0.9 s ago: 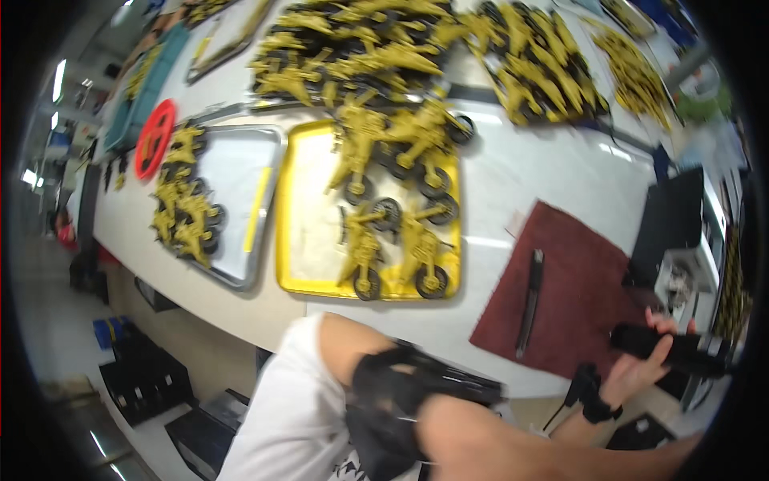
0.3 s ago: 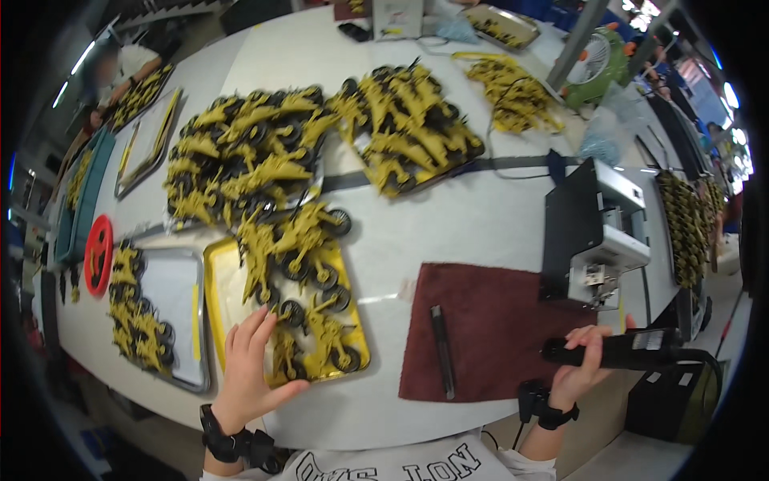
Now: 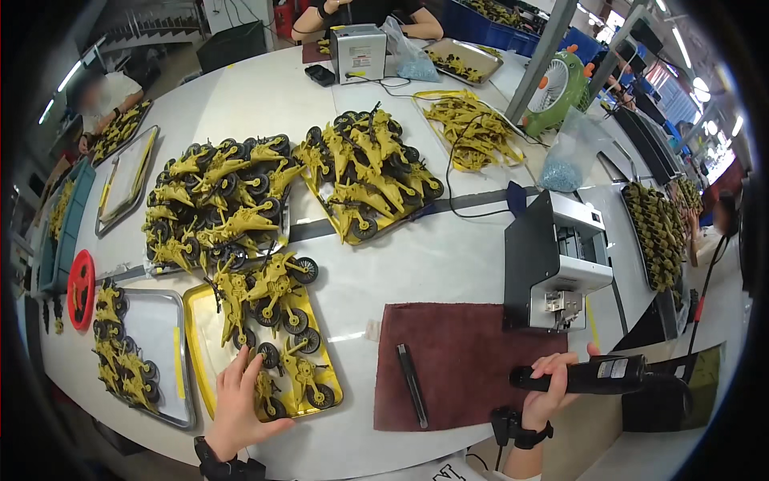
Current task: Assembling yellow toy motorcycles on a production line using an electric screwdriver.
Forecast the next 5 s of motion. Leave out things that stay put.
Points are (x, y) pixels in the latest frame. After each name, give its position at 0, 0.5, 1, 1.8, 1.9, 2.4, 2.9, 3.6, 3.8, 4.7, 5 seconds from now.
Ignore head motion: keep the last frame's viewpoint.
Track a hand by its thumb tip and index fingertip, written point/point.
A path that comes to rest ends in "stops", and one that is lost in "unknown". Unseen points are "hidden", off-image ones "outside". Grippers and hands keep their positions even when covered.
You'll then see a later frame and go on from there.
black electric screwdriver: (584, 376) (583, 370) (558, 400) (538, 374) (534, 375) (596, 398) (579, 368) outside outside outside outside
yellow toy motorcycle: (267, 387) (267, 387) (267, 387) (267, 387) (267, 387) (267, 387) (267, 387) (267, 387) (266, 376) (426, 372) (429, 371)
left hand: (292, 423)/(257, 359) (389, 464)/(399, 415) (459, 461)/(469, 420) (454, 460)/(464, 410) (448, 459)/(454, 412) (309, 428)/(286, 366) (286, 413)/(277, 368) (260, 413)/(243, 352) (262, 411)/(248, 353) (415, 405)/(429, 354) (418, 415)/(430, 354)
right hand: (561, 365)/(594, 341) (563, 360)/(589, 338) (517, 402)/(558, 345) (477, 376)/(523, 333) (473, 379)/(519, 334) (571, 398)/(610, 348) (549, 360)/(581, 329) outside outside outside outside

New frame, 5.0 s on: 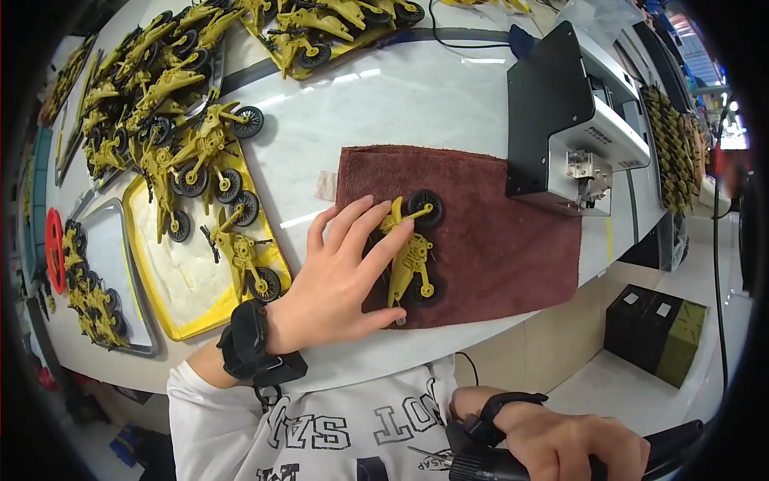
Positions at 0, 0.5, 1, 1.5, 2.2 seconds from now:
black electric screwdriver: (565, 467) (551, 474) (557, 471) (551, 467) (544, 478)
left hand: (396, 313)/(409, 225) (402, 309)/(414, 225) (401, 314)/(397, 212) (398, 314)/(393, 209) (386, 306)/(402, 217)

